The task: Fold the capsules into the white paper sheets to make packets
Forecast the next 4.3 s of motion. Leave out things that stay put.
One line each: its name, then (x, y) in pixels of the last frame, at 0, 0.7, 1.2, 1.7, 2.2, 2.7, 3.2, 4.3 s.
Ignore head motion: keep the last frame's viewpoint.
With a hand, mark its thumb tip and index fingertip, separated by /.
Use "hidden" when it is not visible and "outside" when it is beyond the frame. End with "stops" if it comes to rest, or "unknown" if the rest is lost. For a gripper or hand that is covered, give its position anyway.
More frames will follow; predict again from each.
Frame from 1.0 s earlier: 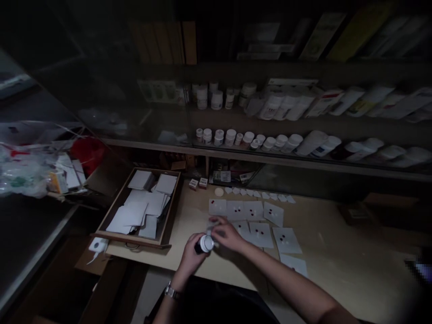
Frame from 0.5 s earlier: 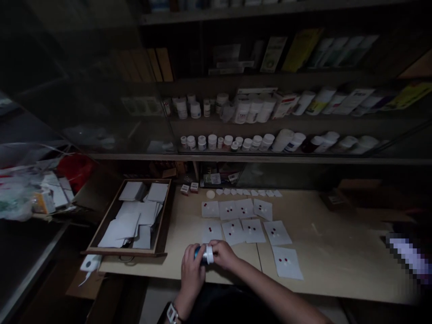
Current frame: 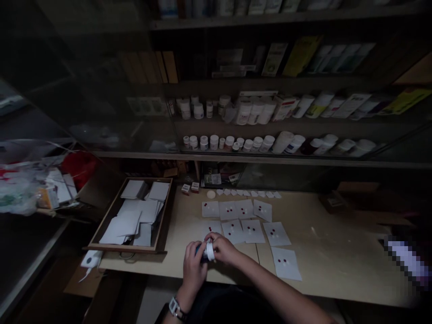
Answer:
dark pill bottle: (206, 252) (197, 249) (192, 253) (194, 252) (205, 253) (206, 254) (201, 258) (200, 250)
white bottle cap: (211, 193) (211, 193) (211, 193) (208, 192) (207, 231) (211, 247) (208, 255) (205, 249)
left hand: (200, 261)/(207, 241) (196, 256)/(196, 241) (192, 257)/(190, 244) (195, 258)/(193, 244) (209, 256)/(208, 243) (212, 263)/(210, 245) (208, 274)/(208, 251) (209, 263)/(204, 246)
right hand: (210, 254)/(209, 257) (216, 229)/(213, 231) (213, 208)/(212, 201) (208, 194)/(210, 188) (204, 237)/(206, 231) (210, 259)/(204, 241) (212, 267)/(201, 252) (207, 253)/(201, 238)

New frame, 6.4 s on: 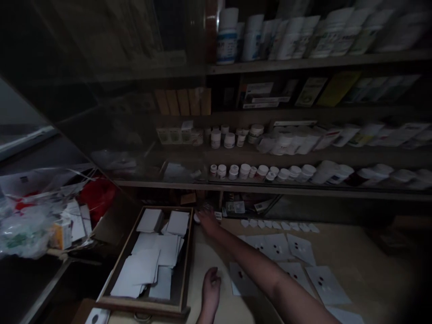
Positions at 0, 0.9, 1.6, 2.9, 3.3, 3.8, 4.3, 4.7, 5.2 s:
white paper sheet with capsules: (242, 280) (234, 288) (235, 287) (236, 280) (234, 278) (233, 277) (234, 280) stops
right hand: (203, 220)/(196, 213) (249, 306)/(243, 304) (245, 298)/(240, 297) (244, 287)/(243, 289) (243, 284)/(242, 285) (244, 285)/(240, 279) (244, 297)/(235, 284) (243, 295)/(238, 290) (245, 299)/(239, 291)

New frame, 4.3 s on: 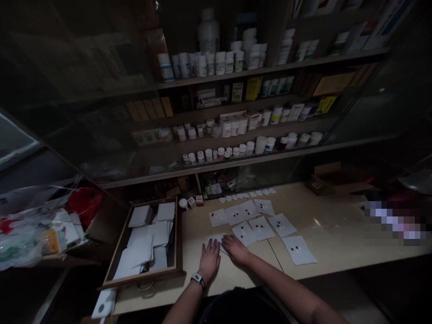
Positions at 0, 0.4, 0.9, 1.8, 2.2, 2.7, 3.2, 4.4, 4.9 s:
left hand: (220, 256)/(220, 243) (223, 258)/(224, 253) (219, 254)/(223, 255) (215, 248)/(215, 235) (218, 250)/(222, 242) (217, 242)/(220, 241) (213, 239)/(216, 236) (217, 258)/(222, 246) (219, 259)/(221, 247)
right hand: (227, 251)/(220, 246) (226, 250)/(223, 249) (228, 252)/(224, 249) (224, 242)/(223, 244) (225, 242)/(223, 242) (225, 246)/(224, 247) (227, 248)/(224, 249) (221, 250)/(217, 239) (223, 249)/(219, 239)

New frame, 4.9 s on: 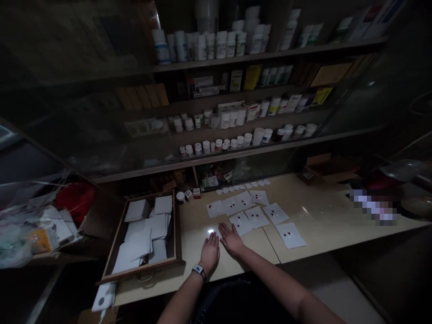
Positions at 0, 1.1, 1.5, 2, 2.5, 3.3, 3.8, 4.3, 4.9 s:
white paper sheet with capsules: (218, 235) (223, 238) (223, 238) (223, 238) (224, 238) (225, 239) (228, 239) stops
left hand: (217, 248)/(219, 237) (228, 255)/(226, 242) (231, 257)/(226, 243) (231, 255)/(226, 239) (231, 257)/(227, 241) (232, 256)/(227, 241) (233, 253)/(228, 240) (234, 256)/(230, 239) (228, 254)/(231, 238)
right hand: (221, 238)/(217, 229) (224, 234)/(220, 233) (224, 234)/(223, 236) (225, 238)/(225, 241) (227, 238)/(225, 237) (226, 238)/(226, 240) (230, 238)/(230, 240) (232, 242)/(228, 241) (236, 248)/(229, 241)

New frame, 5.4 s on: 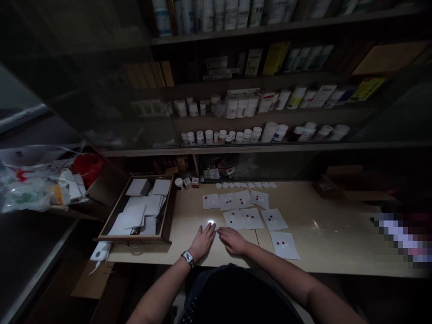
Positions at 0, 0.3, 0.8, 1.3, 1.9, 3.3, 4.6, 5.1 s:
white paper sheet with capsules: (217, 230) (216, 232) (216, 234) (214, 234) (212, 227) (211, 222) (212, 227) (212, 226)
left hand: (212, 241)/(218, 232) (210, 242)/(217, 232) (209, 238)/(217, 234) (214, 241)/(218, 235) (211, 231)/(214, 227) (216, 225)/(209, 217) (216, 229)/(214, 231) (216, 230)/(213, 232)
right hand: (226, 245)/(217, 239) (221, 236)/(217, 236) (219, 240)/(219, 238) (215, 235)/(216, 236) (216, 230)/(213, 229) (216, 226)/(214, 225) (215, 230)/(215, 231) (216, 227)/(213, 224)

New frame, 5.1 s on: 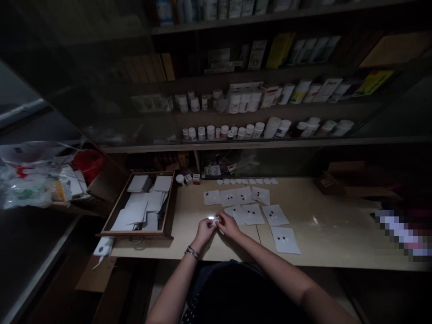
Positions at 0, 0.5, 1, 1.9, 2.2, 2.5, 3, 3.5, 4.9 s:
white paper sheet with capsules: (214, 221) (215, 222) (215, 222) (215, 219) (214, 219) (217, 220) (221, 194) (214, 181) (215, 182)
white paper sheet with capsules: (212, 197) (212, 197) (212, 197) (212, 197) (212, 197) (212, 197) (212, 197) (212, 197) (211, 224)
left hand: (218, 225)/(215, 227) (221, 224)/(214, 226) (218, 223)/(213, 224) (218, 219)/(214, 220) (216, 218)/(210, 217) (219, 221)/(214, 221) (213, 214)/(210, 214) (206, 216)/(206, 217) (211, 240)/(214, 234)
right hand: (217, 223)/(214, 220) (218, 225)/(216, 224) (217, 222)/(217, 224) (216, 219)/(216, 211) (215, 219)/(216, 211) (217, 221)/(217, 215) (222, 197)/(221, 194) (216, 184)/(215, 179) (219, 241)/(218, 235)

